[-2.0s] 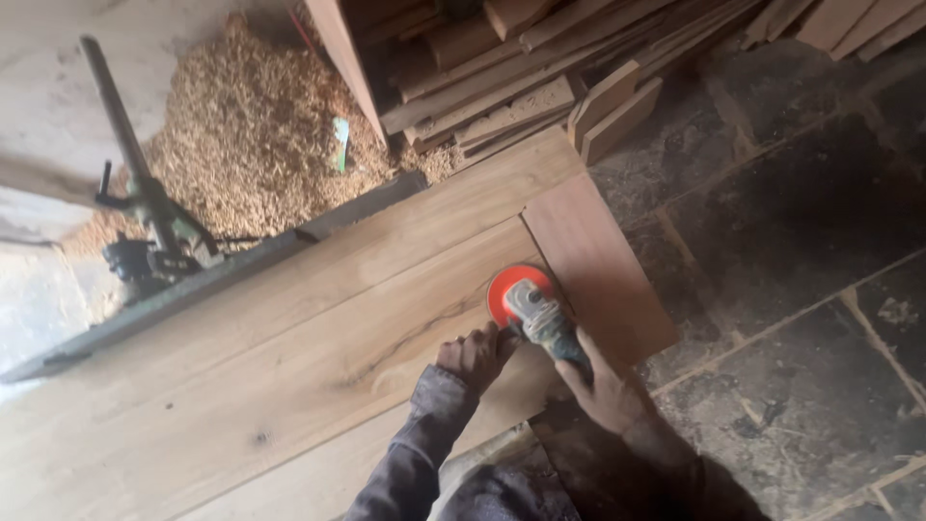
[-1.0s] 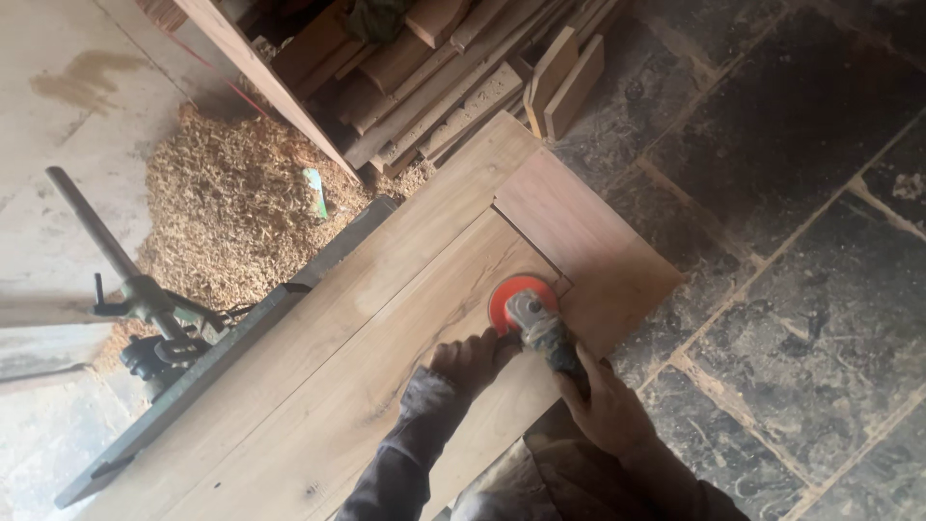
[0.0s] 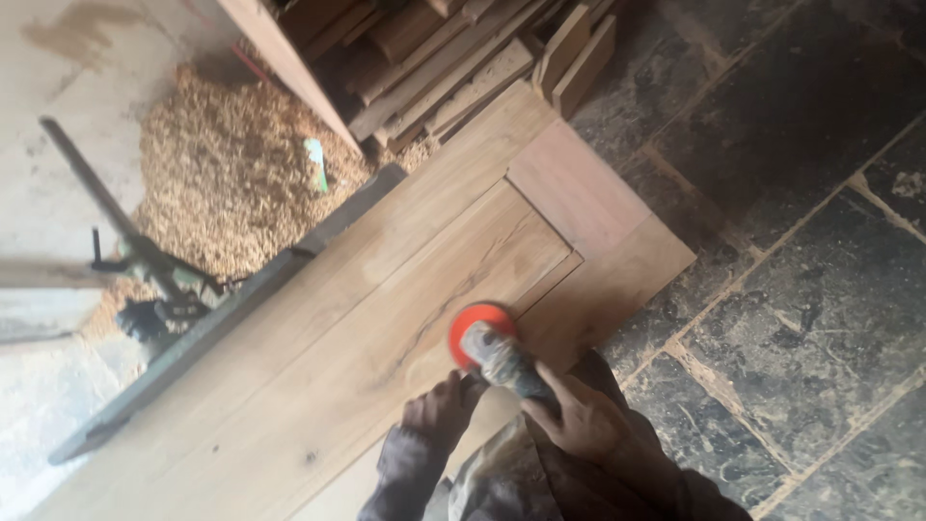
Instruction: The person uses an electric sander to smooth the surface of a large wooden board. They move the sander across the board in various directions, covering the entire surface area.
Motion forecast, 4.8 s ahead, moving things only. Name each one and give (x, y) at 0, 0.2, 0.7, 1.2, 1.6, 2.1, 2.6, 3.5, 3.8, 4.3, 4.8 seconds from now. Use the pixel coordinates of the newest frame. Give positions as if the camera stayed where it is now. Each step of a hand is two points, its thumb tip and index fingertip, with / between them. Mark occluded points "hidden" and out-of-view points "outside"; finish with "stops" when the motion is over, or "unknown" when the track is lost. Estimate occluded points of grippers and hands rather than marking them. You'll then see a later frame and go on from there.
electric sander with orange disc: (501, 357) (453, 388) (500, 352) (593, 296) (625, 274) (433, 419) outside (438, 425) (490, 378) (457, 395) outside
left hand: (480, 387)/(459, 390) (446, 427)/(428, 435) (501, 393)/(483, 400) (594, 342)/(571, 342) (627, 324)/(590, 318) (440, 460)/(433, 470) outside (438, 469)/(423, 477) (487, 420)/(473, 429) (455, 438)/(439, 447) outside
right hand: (528, 405)/(541, 362) (489, 427)/(490, 380) (549, 379)/(536, 332) (647, 322)/(634, 277) (682, 300)/(671, 260) (473, 438)/(453, 390) outside/(276, 517) (485, 443)/(471, 391) (534, 401)/(524, 352) (500, 419)/(490, 370) outside/(328, 495)

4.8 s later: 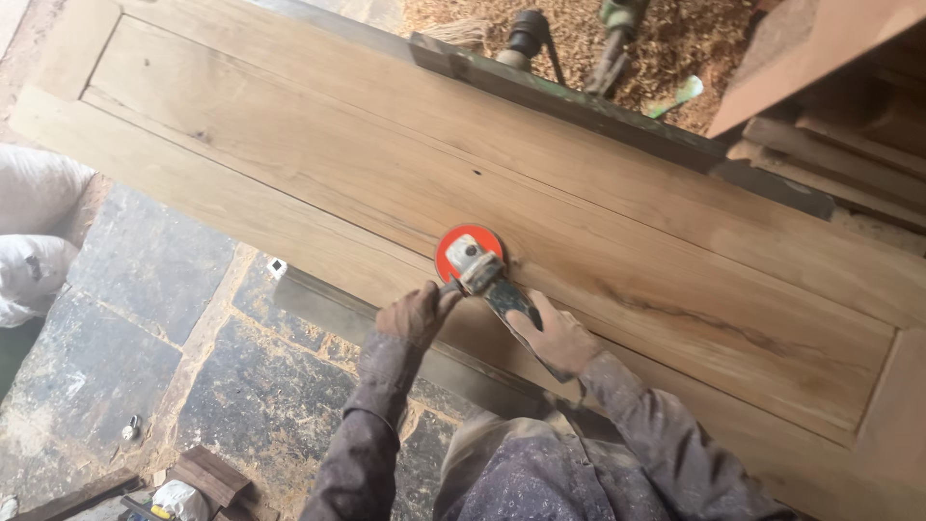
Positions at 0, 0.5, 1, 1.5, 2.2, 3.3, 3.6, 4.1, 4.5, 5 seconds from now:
electric sander with orange disc: (483, 275) (451, 263) (518, 298) (613, 334) (799, 433) (901, 431) (914, 345) (691, 249) (711, 260) (885, 334)
left hand: (458, 298)/(430, 306) (416, 292)/(403, 280) (489, 318)/(463, 314) (583, 346)/(554, 334) (761, 433)/(741, 395) (860, 402)/(857, 387) (891, 332)/(867, 303) (650, 263)/(623, 261) (671, 269)/(658, 252) (849, 333)/(822, 312)
right hand: (513, 315)/(529, 293) (477, 304)/(497, 289) (542, 342)/(569, 322) (638, 389)/(657, 378) (804, 499)/(807, 485) (889, 494)/(863, 492) (908, 401)/(873, 396) (722, 291)/(724, 286) (736, 305)/(746, 296) (903, 390)/(895, 379)

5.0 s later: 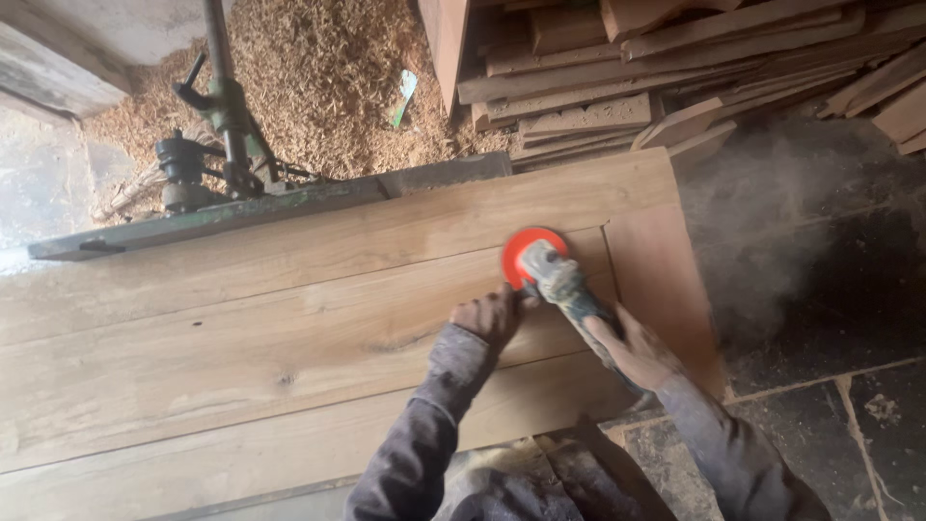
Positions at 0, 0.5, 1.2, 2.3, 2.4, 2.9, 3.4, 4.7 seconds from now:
electric sander with orange disc: (560, 282) (596, 297) (149, 376) (571, 299) (579, 304) (381, 336) (292, 380) (308, 320)
large wooden door panel: (207, 363) (207, 363) (207, 363) (207, 363) (207, 363) (207, 363) (231, 368) (188, 375)
left hand: (528, 305)/(503, 300) (562, 315)/(532, 305) (116, 423)/(107, 435) (531, 314)/(506, 308) (541, 313)/(516, 308) (340, 367)/(317, 366) (86, 349)/(98, 349) (132, 297)/(144, 284)
right hand: (593, 323)/(604, 300) (621, 339)/(627, 326) (182, 402)/(229, 368) (599, 340)/(598, 334) (603, 341)/(600, 339) (414, 370)/(442, 347) (288, 466)/(324, 432) (296, 395)/(333, 354)

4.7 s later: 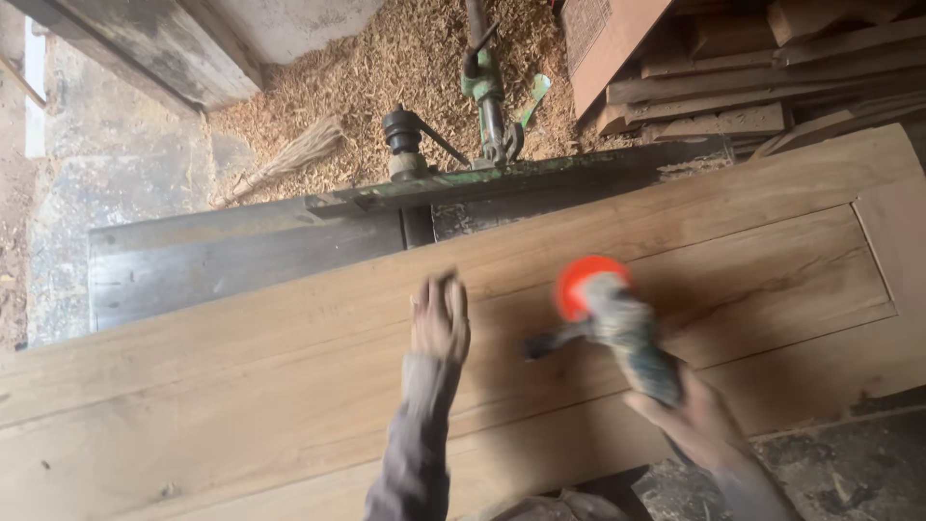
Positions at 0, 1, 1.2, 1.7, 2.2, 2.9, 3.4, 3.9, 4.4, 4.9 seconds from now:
electric sander with orange disc: (622, 320) (640, 296) (703, 289) (848, 279) (586, 298) (582, 270) (771, 213) (925, 190) (768, 248) (511, 305)
large wooden door panel: (434, 369) (468, 387) stops
left hand: (457, 287)/(453, 274) (612, 321)/(590, 333) (674, 308)/(646, 316) (798, 296)/(763, 287) (549, 334)/(533, 339) (566, 300)/(539, 308) (742, 232)/(711, 226) (867, 188)/(844, 180) (715, 275)/(701, 271) (485, 340)/(465, 351)
right hand: (633, 399)/(647, 358) (688, 333)/(692, 317) (752, 326)/(746, 305) (889, 324)/(867, 319) (634, 333)/(639, 314) (626, 301)/(638, 276) (812, 257)/(805, 256) outside (828, 288)/(807, 292) (563, 329)/(572, 307)

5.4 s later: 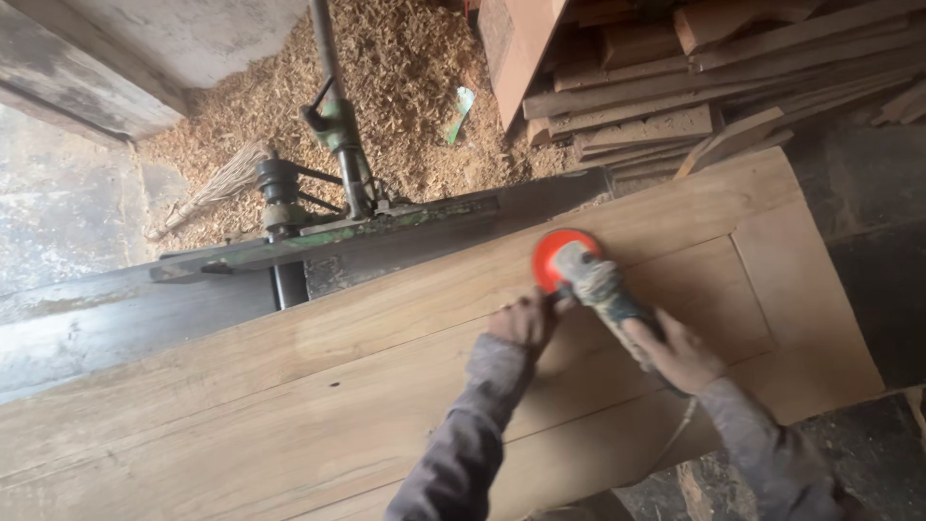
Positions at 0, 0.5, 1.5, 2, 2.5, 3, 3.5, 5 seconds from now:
electric sander with orange disc: (596, 282) (598, 298) (643, 295) (763, 318) (468, 408) (560, 392) (777, 368) (770, 398)
left hand: (550, 311)/(531, 294) (550, 322)/(538, 309) (613, 314)/(587, 312) (719, 325)/(708, 300) (440, 443)/(425, 441) (536, 425)/(512, 421) (731, 381)/(721, 357) (716, 403)/(707, 388)
right hand: (632, 324)/(642, 307) (629, 337)/(648, 325) (680, 344)/(685, 329) (788, 369)/(776, 357) (511, 458)/(524, 420) (606, 444)/(614, 428) (806, 424)/(793, 397) (797, 456)/(787, 428)

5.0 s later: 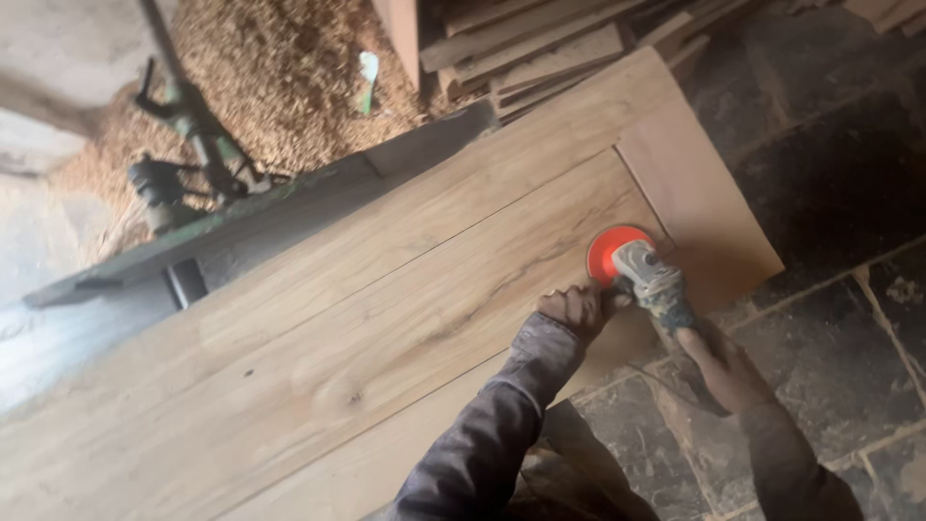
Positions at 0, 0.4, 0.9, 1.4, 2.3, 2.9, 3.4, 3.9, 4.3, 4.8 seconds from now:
electric sander with orange disc: (655, 287) (386, 329) (91, 419) (244, 315) (515, 175) (227, 306) (73, 395) (300, 313) (239, 354) (109, 440)
left hand: (605, 301)/(594, 288) (365, 364)/(353, 369) (77, 454)/(82, 477) (223, 348)/(207, 363) (481, 198)/(454, 198) (211, 337)/(201, 358) (60, 431)/(63, 456) (252, 352)/(244, 337) (217, 393)/(224, 389) (97, 485)/(86, 499)
right hand: (685, 335)/(685, 314) (424, 364)/(451, 331) (99, 445)/(153, 408) (285, 333)/(323, 299) (543, 209)/(552, 220) (252, 329)/(297, 290) (90, 420)/(141, 386) (334, 343)/(367, 320) (250, 392)/(289, 364) (131, 465)/(177, 423)

